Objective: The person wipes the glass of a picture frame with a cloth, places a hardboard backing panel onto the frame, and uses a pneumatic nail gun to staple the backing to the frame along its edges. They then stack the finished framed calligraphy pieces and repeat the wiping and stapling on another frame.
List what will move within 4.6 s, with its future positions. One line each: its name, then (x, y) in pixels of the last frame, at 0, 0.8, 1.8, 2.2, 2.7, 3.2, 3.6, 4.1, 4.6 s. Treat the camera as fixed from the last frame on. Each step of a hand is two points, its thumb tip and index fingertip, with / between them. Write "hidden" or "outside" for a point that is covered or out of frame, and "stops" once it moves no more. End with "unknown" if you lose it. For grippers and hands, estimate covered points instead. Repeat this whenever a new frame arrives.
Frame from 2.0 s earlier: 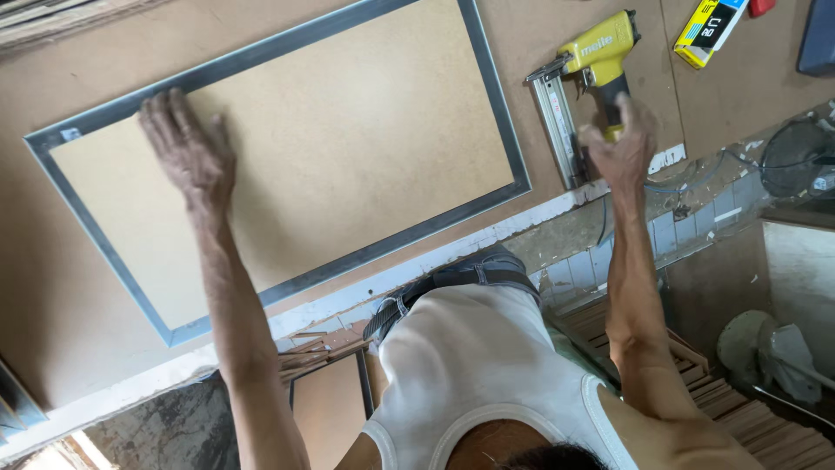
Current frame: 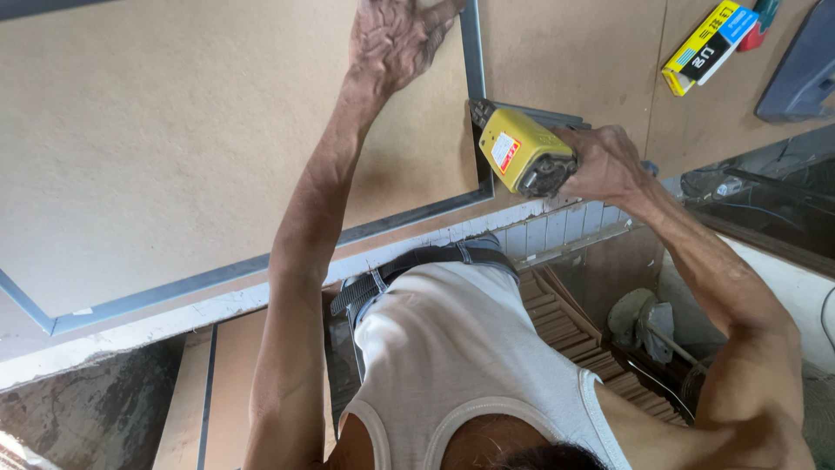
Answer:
yellow pneumatic nail gun: (528, 150) (536, 90) (506, 15) (400, 32) (327, 27) (158, 46) outside outside outside
left hand: (444, 20)/outside (460, 32)/(474, 9) (130, 65)/(82, 27) (140, 58)/(84, 21) (144, 54)/(88, 15) (80, 96)/outside (86, 99)/outside (45, 118)/outside (45, 163)/outside
right hand: (545, 175)/(546, 133) (559, 113)/(555, 67) (497, 39)/(498, 6) (403, 80)/(392, 38) (332, 72)/(325, 33) (181, 101)/(169, 60) (40, 87)/(22, 46) outside outside

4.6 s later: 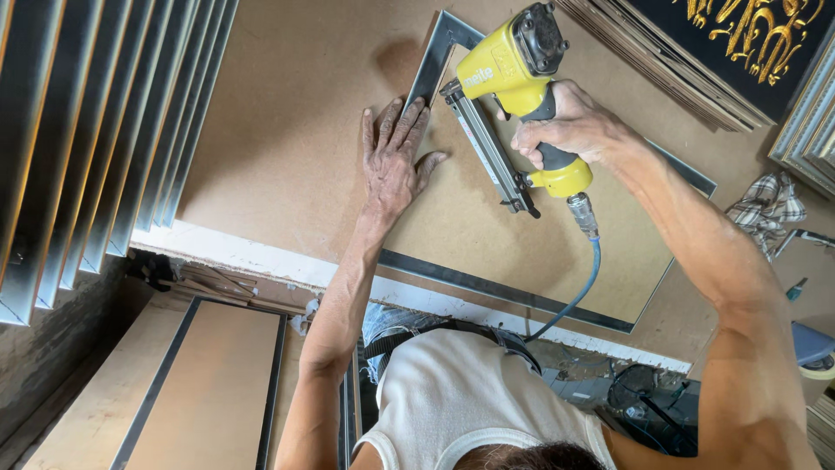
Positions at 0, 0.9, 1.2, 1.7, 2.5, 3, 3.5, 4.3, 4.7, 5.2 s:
yellow pneumatic nail gun: (519, 104) (509, 173) (479, 231) (462, 230) (507, 306) (552, 329) (613, 357) (645, 373) (667, 378) (664, 371)
left hand: (445, 157)/(424, 109) (413, 208)/(395, 172) (404, 218)/(388, 189) (404, 215)/(387, 185) (413, 248)/(410, 215) (429, 264)/(422, 220) (505, 292)/(537, 258) (515, 300)/(551, 265) (548, 304)/(581, 284) (548, 308)/(581, 287)
right hand: (518, 142)/(505, 119) (511, 186)/(496, 162) (491, 236)/(474, 210) (471, 233)/(461, 209) (501, 322)/(490, 297) (540, 346)/(529, 318) (579, 371)/(570, 345) (607, 383)/(603, 359) (628, 385)/(626, 362) (628, 385)/(624, 361)

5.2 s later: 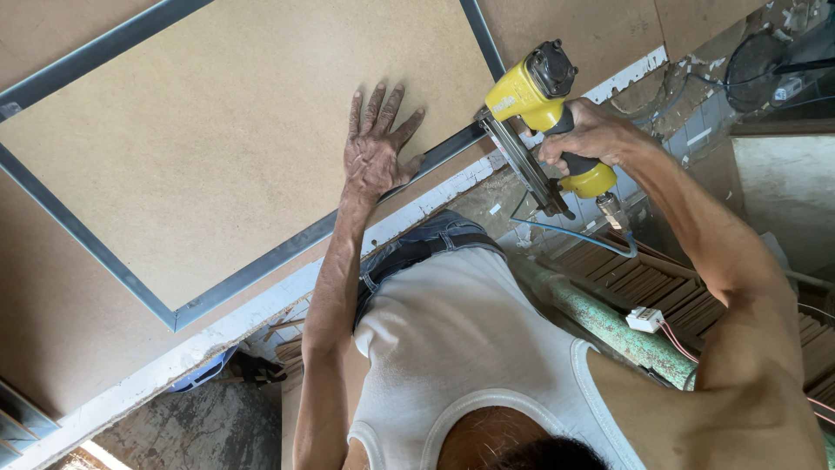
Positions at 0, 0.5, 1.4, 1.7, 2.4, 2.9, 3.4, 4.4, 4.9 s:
yellow pneumatic nail gun: (541, 115) (573, 46) outside stops
white and gold picture frame with hardboard back: (254, 131) (254, 131) (239, 83) (315, 141) outside outside outside outside outside
left hand: (421, 165)/(423, 116) (411, 153)/(388, 99) outside (156, 322)/(152, 282) outside unknown
right hand: (546, 157)/(530, 135) (579, 75)/(561, 58) outside outside outside outside outside outside outside

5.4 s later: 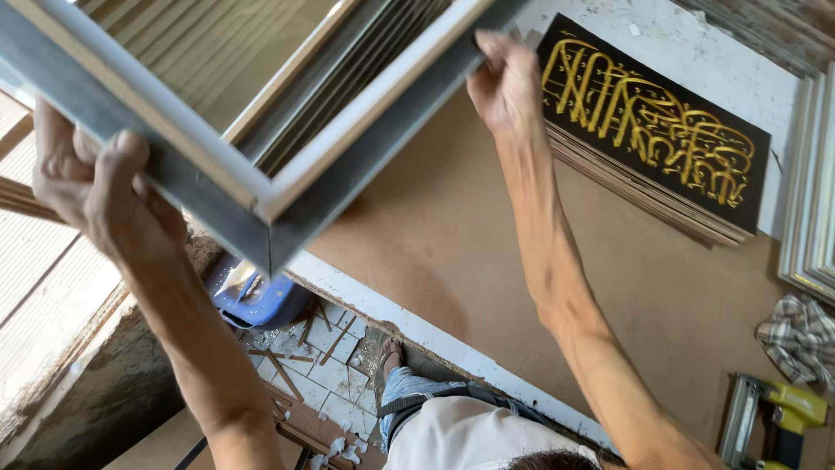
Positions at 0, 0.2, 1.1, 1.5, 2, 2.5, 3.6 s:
grey-backed picture frame with glass: (235, 85) (444, 138) (550, 283) (567, 290) stops
plaid cloth: (799, 339) (799, 339) (799, 339) (707, 339) (611, 339) (493, 256) (601, 390)
left hand: (137, 135)/(106, 85) (290, 214)/(271, 176) (412, 220)/(395, 218) (426, 215)/(408, 215) (447, 216)/(429, 210) (446, 217)/(428, 211) (418, 218)/(408, 217)
right hand: (527, 49)/(525, 41) (711, 174)/(691, 152) (672, 388)/(682, 367) unknown

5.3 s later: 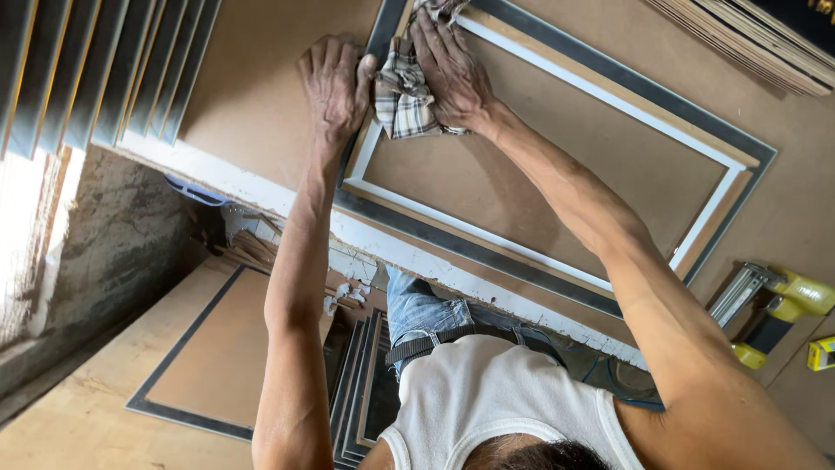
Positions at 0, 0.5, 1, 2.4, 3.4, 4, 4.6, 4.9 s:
plaid cloth: (415, 81) (427, 161) (452, 167) outside stops
hardboard panel with gold-on-black calligraphy: hidden hidden hidden outside outside (505, 185) (515, 149) (505, 158)
right hand: (404, 81)/(410, 10) (441, 186)/(430, 137) (448, 182)/(445, 138) (822, 50)/outside outside (669, 280)/(693, 246) (661, 252)/(700, 222) (657, 246)/(701, 220)

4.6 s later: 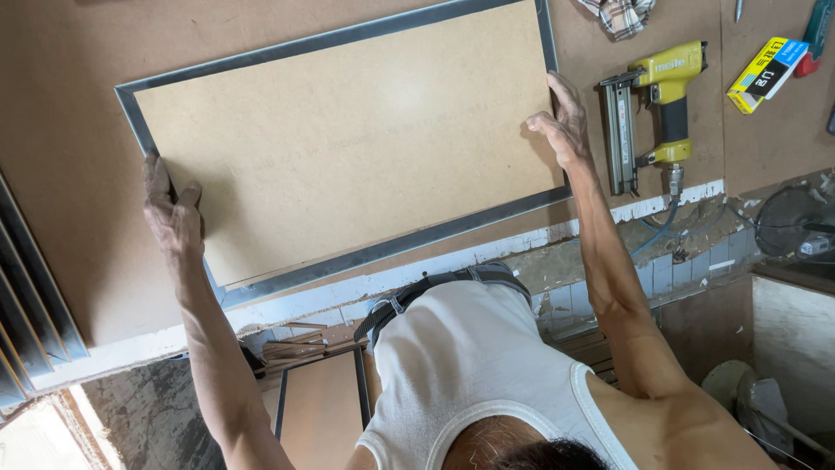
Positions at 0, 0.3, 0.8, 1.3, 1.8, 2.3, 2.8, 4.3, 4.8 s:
yellow pneumatic nail gun: (656, 102) (656, 102) (656, 102) (656, 102) (656, 102) (656, 102) (656, 102) (615, 191) (613, 201)
hardboard panel with gold-on-black calligraphy: (350, 141) (351, 158) (372, 158) (362, 152) (360, 149) (355, 145) (376, 161) stops
left hand: (195, 189)/(158, 156) (195, 170)/(141, 141) (189, 99)/(151, 57) (190, 95)/(146, 56) (253, 249)/(184, 226) (265, 271)/(212, 259) (276, 257)/(212, 241) unknown
right hand: (533, 121)/(545, 71) (527, 120)/(544, 69) (536, 193)/(552, 149) (542, 195)/(558, 145) (505, 56)/(508, 38) (506, 49)/outside (510, 65)/(532, 22) (629, 220)/(626, 184) (627, 228)/(621, 189)

